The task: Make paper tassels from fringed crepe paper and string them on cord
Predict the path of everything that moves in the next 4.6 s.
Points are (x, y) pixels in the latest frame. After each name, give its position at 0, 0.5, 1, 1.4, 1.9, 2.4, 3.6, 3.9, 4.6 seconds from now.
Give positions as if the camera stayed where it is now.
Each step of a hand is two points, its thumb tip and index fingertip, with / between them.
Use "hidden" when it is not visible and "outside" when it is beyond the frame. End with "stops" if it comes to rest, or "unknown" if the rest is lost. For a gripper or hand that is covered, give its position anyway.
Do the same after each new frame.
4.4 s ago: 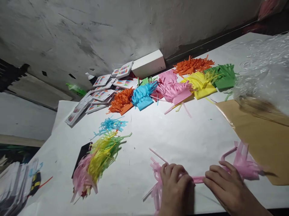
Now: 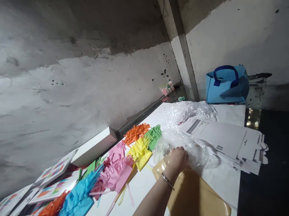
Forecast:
left hand: (190, 158)/(187, 157) (181, 161)/(182, 161) outside outside outside outside outside outside outside

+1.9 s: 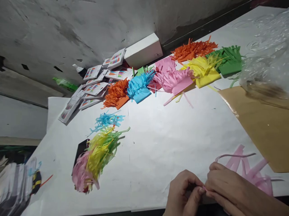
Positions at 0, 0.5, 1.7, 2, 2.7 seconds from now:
pink fringed crepe paper tassel: (239, 175) (244, 174) (239, 172) (241, 174) (231, 194)
left hand: (201, 187)/(202, 191) (204, 185)/(204, 189) (201, 183)/(203, 184) (198, 186)/(207, 191) (207, 189)/(206, 189)
right hand: (208, 186)/(213, 204) (211, 186)/(216, 201) (214, 184)/(215, 197) (215, 189)/(214, 196) (212, 190)/(212, 198)

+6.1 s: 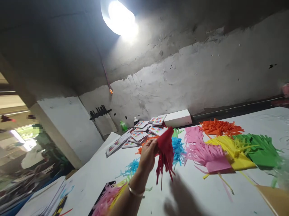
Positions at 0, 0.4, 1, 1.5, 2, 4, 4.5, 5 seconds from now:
folded stack of red fringed paper: (165, 149) outside outside outside outside (193, 152) stops
left hand: (157, 137)/(158, 143) outside outside outside outside (211, 188)/(210, 182) outside unknown

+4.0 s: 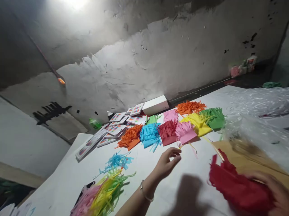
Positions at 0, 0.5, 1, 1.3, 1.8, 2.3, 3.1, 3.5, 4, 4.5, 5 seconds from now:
bundle of red fringed paper sheets: hidden outside (245, 215) (215, 209) outside outside outside outside outside outside outside
left hand: (181, 157)/(181, 153) (185, 209)/(211, 203) outside outside outside outside outside outside outside (182, 205)/(184, 211) (187, 214)/(193, 215)

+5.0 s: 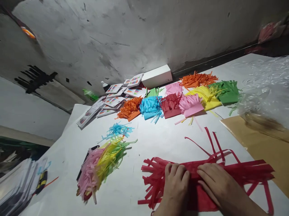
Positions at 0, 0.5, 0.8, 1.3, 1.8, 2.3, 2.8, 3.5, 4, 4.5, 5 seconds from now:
bundle of red fringed paper sheets: (196, 185) (198, 189) (198, 190) (200, 191) (203, 192) (203, 192) (205, 192) (203, 192) (217, 181) (195, 166) (195, 166)
left hand: (186, 173)/(190, 174) (178, 172)/(182, 179) (179, 169)/(181, 174) (189, 177)/(191, 183) (183, 175)/(185, 178) (187, 176)/(191, 180) (189, 177)/(192, 181) (191, 171)/(192, 179) (195, 191)/(195, 172) outside outside
right hand: (207, 176)/(196, 173) (211, 168)/(210, 172) (212, 171)/(202, 169) (208, 178)/(200, 182) (214, 167)/(212, 169) (206, 174)/(198, 180) (216, 172)/(212, 177) (209, 177)/(201, 180) unknown

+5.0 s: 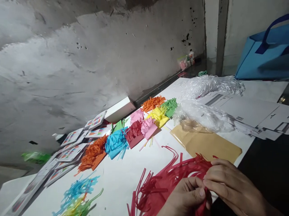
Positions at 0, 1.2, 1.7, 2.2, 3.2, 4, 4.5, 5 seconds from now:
bundle of red fringed paper sheets: (165, 186) (165, 186) (165, 186) (165, 186) (165, 186) (165, 186) (165, 186) (163, 195)
red fringed crepe paper tassel: (205, 186) hidden hidden (194, 164) outside outside outside outside
left hand: (206, 192)/(208, 198) (203, 143)/(205, 146) (201, 118)/(200, 119) (186, 166)/(185, 168) outside outside outside outside/(162, 209)

